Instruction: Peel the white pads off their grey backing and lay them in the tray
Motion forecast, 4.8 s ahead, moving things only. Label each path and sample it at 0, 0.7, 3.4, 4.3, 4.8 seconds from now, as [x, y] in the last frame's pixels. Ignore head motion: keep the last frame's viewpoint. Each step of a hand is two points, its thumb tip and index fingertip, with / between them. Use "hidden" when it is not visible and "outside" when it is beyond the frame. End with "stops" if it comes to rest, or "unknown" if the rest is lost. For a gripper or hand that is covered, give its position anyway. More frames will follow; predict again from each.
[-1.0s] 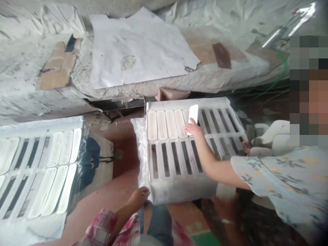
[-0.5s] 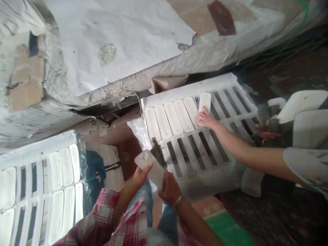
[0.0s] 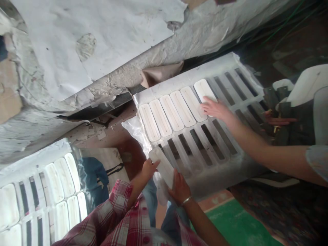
white pad with grey backing: hidden hidden [227, 170] [181, 174] [178, 160]
left hand: [160, 160]/[157, 159] [156, 151]/[151, 153] [182, 173]/[182, 155] [174, 150]/[174, 149] [166, 142]/[166, 143]
right hand: [169, 187]/[174, 169] [173, 178]/[174, 175] [225, 178]/[197, 187] [217, 162]/[205, 171] [186, 172]/[186, 173]

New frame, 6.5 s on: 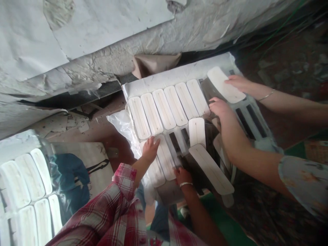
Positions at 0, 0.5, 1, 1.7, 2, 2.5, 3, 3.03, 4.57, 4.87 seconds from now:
white pad with grey backing: [211, 169] [207, 164] [194, 188] [199, 175] [205, 166] [185, 151] [177, 148] [177, 147] [178, 153] [178, 154]
left hand: [154, 145]/[159, 139] [166, 165]/[161, 144] [188, 189]/[183, 158] [194, 204]/[195, 200] [172, 172]/[169, 149] [177, 175]/[171, 152] [169, 143]/[168, 138] [170, 141]/[168, 139] [168, 136]/[165, 136] [168, 136]/[165, 136]

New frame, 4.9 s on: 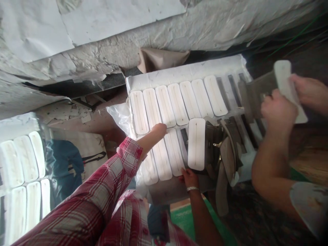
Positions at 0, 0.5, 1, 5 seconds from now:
left hand: [166, 134]/[163, 133] [171, 140]/[173, 137] [175, 163]/[178, 145] unknown
right hand: [181, 168]/[182, 172] [182, 167]/[183, 174] [197, 167]/[199, 172] [226, 145]/[222, 146]

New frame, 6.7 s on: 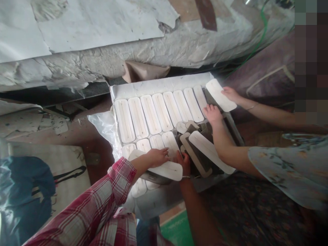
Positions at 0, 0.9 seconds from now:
white pad with grey backing: [156, 167] [150, 162]

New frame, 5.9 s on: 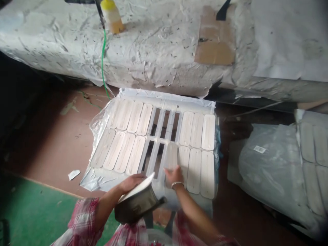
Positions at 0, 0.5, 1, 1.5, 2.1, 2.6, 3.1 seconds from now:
white pad with grey backing: [138, 195] [160, 183] [157, 193] [153, 183] [149, 170] [159, 158] [158, 160]
left hand: [143, 179]/[145, 179] [165, 173]/[163, 173] [162, 181]/[160, 181] unknown
right hand: [164, 168]/[175, 166] [175, 166]/[175, 169] [175, 165]/[176, 168] [176, 165]/[174, 163] [152, 174]/[154, 172] [162, 159]/[164, 163] [162, 162]/[163, 166]

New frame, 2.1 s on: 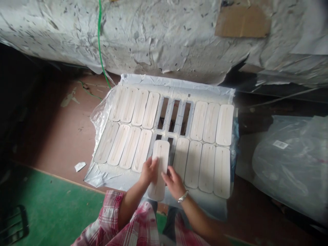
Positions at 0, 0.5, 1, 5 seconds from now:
white pad with grey backing: [159, 169] [169, 155] [167, 157] hidden
left hand: [156, 157]/[158, 163] [168, 145]/[166, 150] [164, 152]/[161, 155] outside
right hand: [163, 175]/[164, 172] [172, 156]/[174, 160] [171, 159]/[173, 163] unknown

